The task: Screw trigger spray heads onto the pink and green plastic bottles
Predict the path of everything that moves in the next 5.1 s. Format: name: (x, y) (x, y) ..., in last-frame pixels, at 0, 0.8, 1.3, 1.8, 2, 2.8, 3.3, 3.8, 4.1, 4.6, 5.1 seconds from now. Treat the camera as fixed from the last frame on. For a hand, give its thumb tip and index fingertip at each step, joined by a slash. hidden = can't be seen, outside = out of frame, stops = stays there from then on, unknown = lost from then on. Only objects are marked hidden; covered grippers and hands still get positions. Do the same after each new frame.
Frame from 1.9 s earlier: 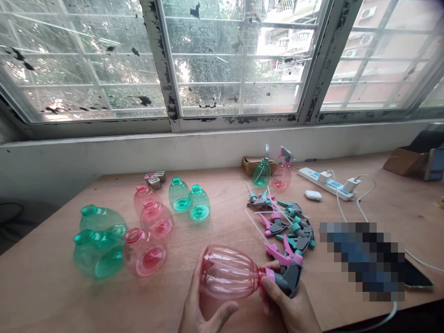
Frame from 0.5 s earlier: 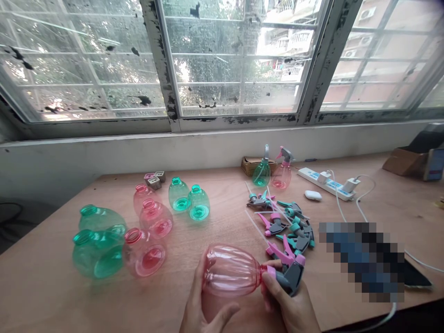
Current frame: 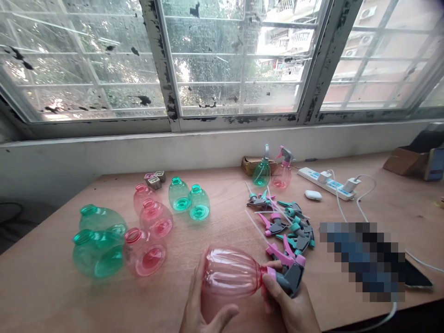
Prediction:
pink and grey trigger spray head: (288, 276) (288, 275) (286, 274) (284, 275) (278, 281) (284, 277) (285, 275) (283, 277) (283, 278) (289, 280) (290, 280)
left hand: (230, 297)/(205, 255) (224, 287)/(207, 256) (223, 285)/(206, 257) (221, 288)/(204, 260) (222, 289)/(199, 259) (224, 285)/(206, 255) (225, 285)/(204, 257) (224, 285)/(205, 257) (222, 285)/(203, 259) (220, 288)/(205, 266) (223, 292)/(205, 264)
right hand: (263, 273)/(263, 271) (263, 273)/(263, 271) (261, 273)/(261, 272) (260, 273)/(258, 268) (253, 284)/(254, 280) (259, 277)/(258, 271) (260, 274)/(260, 268) (258, 279)/(258, 273) (256, 278)/(259, 274) (261, 278)/(265, 277) (264, 275)/(267, 275)

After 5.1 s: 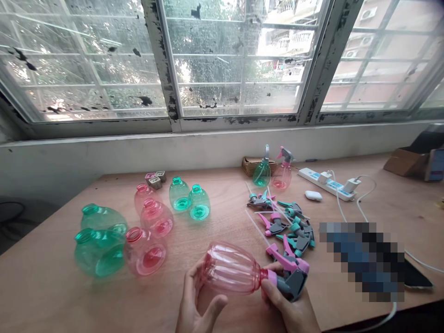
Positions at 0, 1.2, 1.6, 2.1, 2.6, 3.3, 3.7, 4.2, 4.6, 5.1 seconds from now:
left hand: (223, 291)/(206, 263) (223, 286)/(204, 257) (226, 290)/(204, 259) (226, 289)/(205, 258) (224, 286)/(207, 257) (224, 287)/(204, 258) (229, 293)/(207, 259) (222, 285)/(206, 257) (219, 283)/(204, 259) (216, 282)/(202, 255)
right hand: (264, 275)/(267, 275) (261, 276)/(262, 274) (261, 275)/(261, 269) (262, 275)/(263, 271) (261, 276)/(264, 268) (258, 280)/(261, 270) (263, 274)/(264, 270) (263, 274)/(263, 268) (257, 279)/(262, 268) (256, 281)/(260, 266)

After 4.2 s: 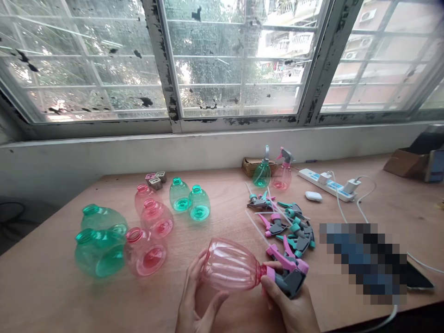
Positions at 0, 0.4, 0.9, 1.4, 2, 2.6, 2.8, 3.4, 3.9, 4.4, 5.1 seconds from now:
pink ribbed plastic bottle: (232, 265) (226, 268) (225, 268) (227, 270) (229, 271) (232, 267) (235, 265) (236, 268) (235, 272) (229, 276) (232, 271)
left hand: (222, 286)/(206, 257) (219, 284)/(204, 259) (216, 282)/(202, 256) (217, 285)/(202, 259) (219, 288)/(206, 259) (222, 286)/(209, 257) (225, 289)/(210, 259) (218, 288)/(208, 264) (226, 292)/(208, 258) (227, 294)/(207, 258) (230, 296)/(205, 254)
right hand: (263, 275)/(264, 268) (257, 279)/(262, 268) (256, 281)/(260, 267) (258, 280)/(261, 272) (260, 279)/(262, 273) (262, 276)/(263, 270) (266, 270)/(267, 266) (266, 272)/(267, 265) (266, 273)/(268, 264) (262, 278)/(265, 265) (264, 274)/(265, 269)

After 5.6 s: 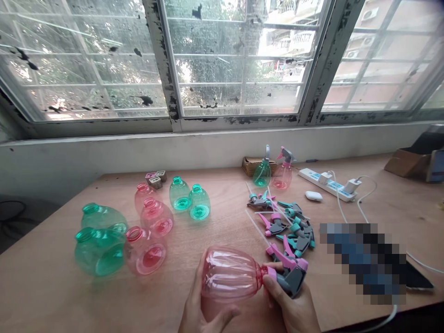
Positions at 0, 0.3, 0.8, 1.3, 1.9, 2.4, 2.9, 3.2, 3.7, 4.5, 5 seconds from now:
pink ribbed plastic bottle: (232, 274) (232, 275) (234, 273) (234, 274) (233, 269) (235, 266) (235, 268) (234, 267) (237, 266) (234, 268) (220, 281)
pink and grey trigger spray head: (290, 277) (291, 278) (292, 279) (292, 280) (291, 279) (292, 277) (292, 278) (291, 278) (293, 278) (292, 282) (277, 311)
left hand: (234, 299)/(207, 255) (232, 298)/(211, 258) (231, 295)/(211, 259) (227, 294)/(210, 259) (223, 287)/(209, 256) (221, 286)/(209, 257) (218, 285)/(210, 257) (225, 287)/(210, 259) (223, 286)/(210, 258) (224, 287)/(213, 262) (196, 276)/(198, 263)
right hand: (264, 274)/(265, 271) (265, 274)/(266, 270) (266, 274)/(267, 273) (265, 274)/(268, 275) (264, 274)/(264, 273) (265, 274)/(265, 274) (266, 273)/(265, 277) (265, 274)/(266, 277) (267, 274)/(267, 279) (265, 279)/(263, 276) (253, 303)/(256, 286)

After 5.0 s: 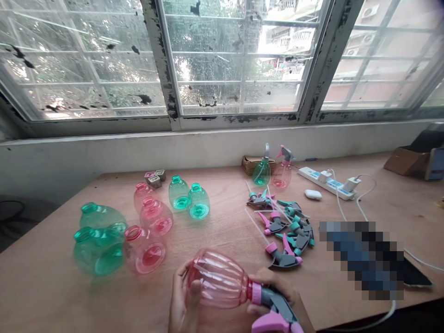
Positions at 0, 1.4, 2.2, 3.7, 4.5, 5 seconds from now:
pink ribbed plastic bottle: (219, 279) (258, 246) (280, 185) (275, 180) stops
pink and grey trigger spray head: (276, 309) (320, 241) (286, 160) (279, 156) stops
green ribbed plastic bottle: (198, 202) (198, 202) (198, 202) (198, 202) (200, 198) (205, 244)
left hand: (195, 275)/(197, 262) (226, 273)/(209, 246) (240, 277)/(239, 262) (215, 270)/(211, 259) (219, 194)/(195, 174) (216, 245)/(194, 218)
right hand: (252, 302)/(255, 284) (295, 242)/(298, 244) (278, 166)/(288, 165) (274, 165)/(291, 155) (264, 244)/(269, 229) (269, 219)/(265, 208)

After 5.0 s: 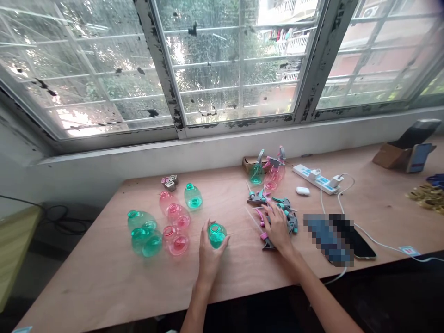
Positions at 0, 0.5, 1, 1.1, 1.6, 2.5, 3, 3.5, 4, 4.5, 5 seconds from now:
teal and grey trigger spray head: hidden (251, 197) (282, 237) (275, 237) (278, 240) (250, 246) (251, 248) stops
left hand: (226, 236)/(209, 219) (221, 249)/(204, 233) (212, 253)/(210, 231) (213, 252)/(211, 231) (213, 249)/(205, 230) (215, 243)/(203, 231) (221, 247)/(208, 235) (217, 247)/(211, 233) (220, 247)/(211, 234) stops
right hand: (264, 215)/(261, 206) (248, 202)/(245, 195) (279, 232)/(276, 229) (272, 233)/(269, 230) (276, 236)/(272, 231) (245, 242)/(242, 234) (242, 246)/(242, 237) (240, 248)/(243, 245) stops

